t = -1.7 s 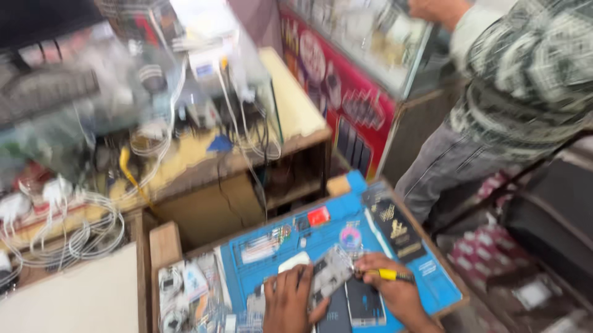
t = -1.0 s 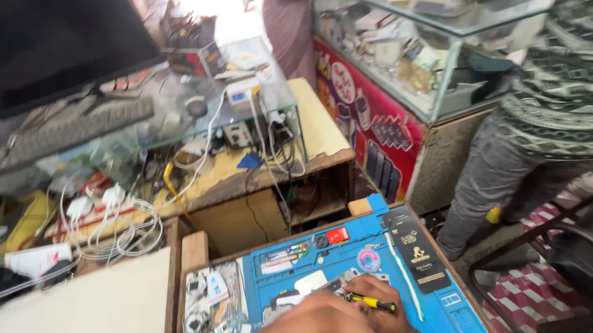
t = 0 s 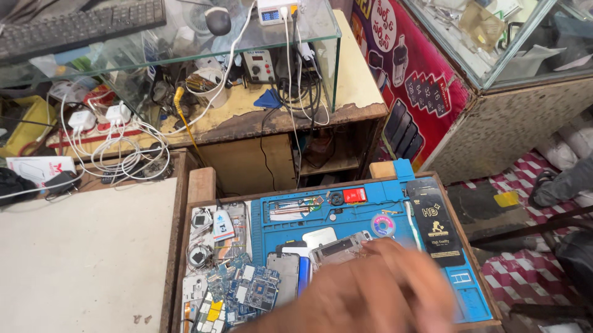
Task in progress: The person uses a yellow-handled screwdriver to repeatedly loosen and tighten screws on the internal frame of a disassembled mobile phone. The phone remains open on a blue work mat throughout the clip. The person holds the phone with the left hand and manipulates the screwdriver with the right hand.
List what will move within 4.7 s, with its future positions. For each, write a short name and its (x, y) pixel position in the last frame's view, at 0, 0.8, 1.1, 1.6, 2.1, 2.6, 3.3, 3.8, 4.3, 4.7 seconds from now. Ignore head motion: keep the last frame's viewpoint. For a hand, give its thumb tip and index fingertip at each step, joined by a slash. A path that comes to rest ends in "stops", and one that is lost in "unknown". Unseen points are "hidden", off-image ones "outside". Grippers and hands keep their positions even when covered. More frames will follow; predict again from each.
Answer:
silver phone internal frame: (340, 250) (340, 250) (350, 259) (346, 254) (347, 254) (348, 255) (341, 247) (339, 247) (333, 243) (326, 236)
yellow-handled screwdriver: (397, 261) (413, 250) (420, 240) (409, 243) (407, 245) (407, 245) (408, 247) (407, 242) (403, 243) (401, 242)
left hand: (370, 267)/(373, 255) (305, 245)/(298, 253) (322, 257)/(318, 250) (331, 268)/(321, 242) (323, 255)/(322, 241) (338, 273)/(322, 241) (328, 268)/(314, 237) (327, 270)/(318, 237) (324, 265)/(311, 233) (311, 256)/(300, 226)
right hand: (370, 260)/(365, 246) (406, 238)/(389, 229) (423, 226)/(398, 223) (409, 229)/(386, 229) (409, 229)/(385, 230) (408, 229)/(384, 232) (412, 233)/(387, 232) (399, 235)/(387, 225) (399, 236)/(380, 231) (399, 240)/(380, 231)

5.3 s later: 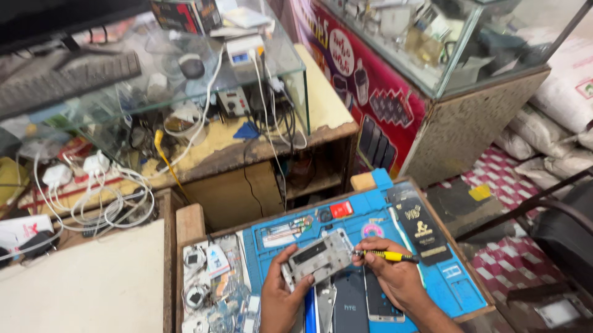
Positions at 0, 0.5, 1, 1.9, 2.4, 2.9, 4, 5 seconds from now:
yellow-handled screwdriver: (386, 254) (378, 291) (366, 291) (368, 288) (366, 287) (365, 285) (367, 287) (358, 291)
left hand: (311, 275)/(292, 244) (292, 273)/(298, 262) (297, 274)/(312, 266) stops
right hand: (371, 256)/(365, 247) (353, 289)/(354, 281) (344, 289)/(343, 279) (343, 288)/(341, 281) (343, 288)/(339, 280) (342, 287)/(338, 279) (342, 288)/(340, 280) (335, 291)/(332, 284)

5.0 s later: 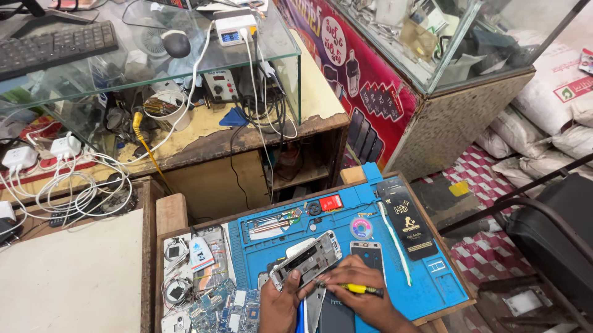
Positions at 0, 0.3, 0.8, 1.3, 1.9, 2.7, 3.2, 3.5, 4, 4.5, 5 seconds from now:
yellow-handled screwdriver: (353, 288) (357, 283) (357, 283) (354, 287) (358, 285) (354, 290) (356, 286) (359, 287) (367, 283) stops
right hand: (330, 289)/(327, 282) (331, 286)/(328, 280) (332, 287)/(329, 279) (331, 288)/(328, 281) (333, 287)/(330, 280) (333, 290)/(330, 283) (333, 287)/(331, 280) (334, 286)/(332, 278) (343, 277)/(341, 270) stops

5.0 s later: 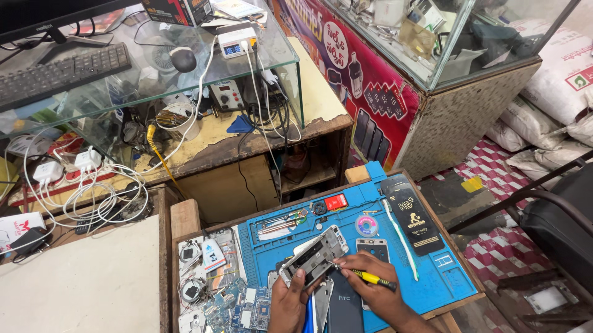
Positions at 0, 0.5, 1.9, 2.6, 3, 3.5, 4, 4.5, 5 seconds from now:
yellow-handled screwdriver: (367, 277) (360, 286) (366, 276) (358, 282) (359, 284) (359, 288) (365, 284) (357, 284) (362, 281)
right hand: (344, 274)/(342, 266) (340, 280)/(338, 272) (342, 275)/(339, 268) (337, 282)/(334, 274) (337, 285)/(333, 277) (341, 279)/(339, 272) stops

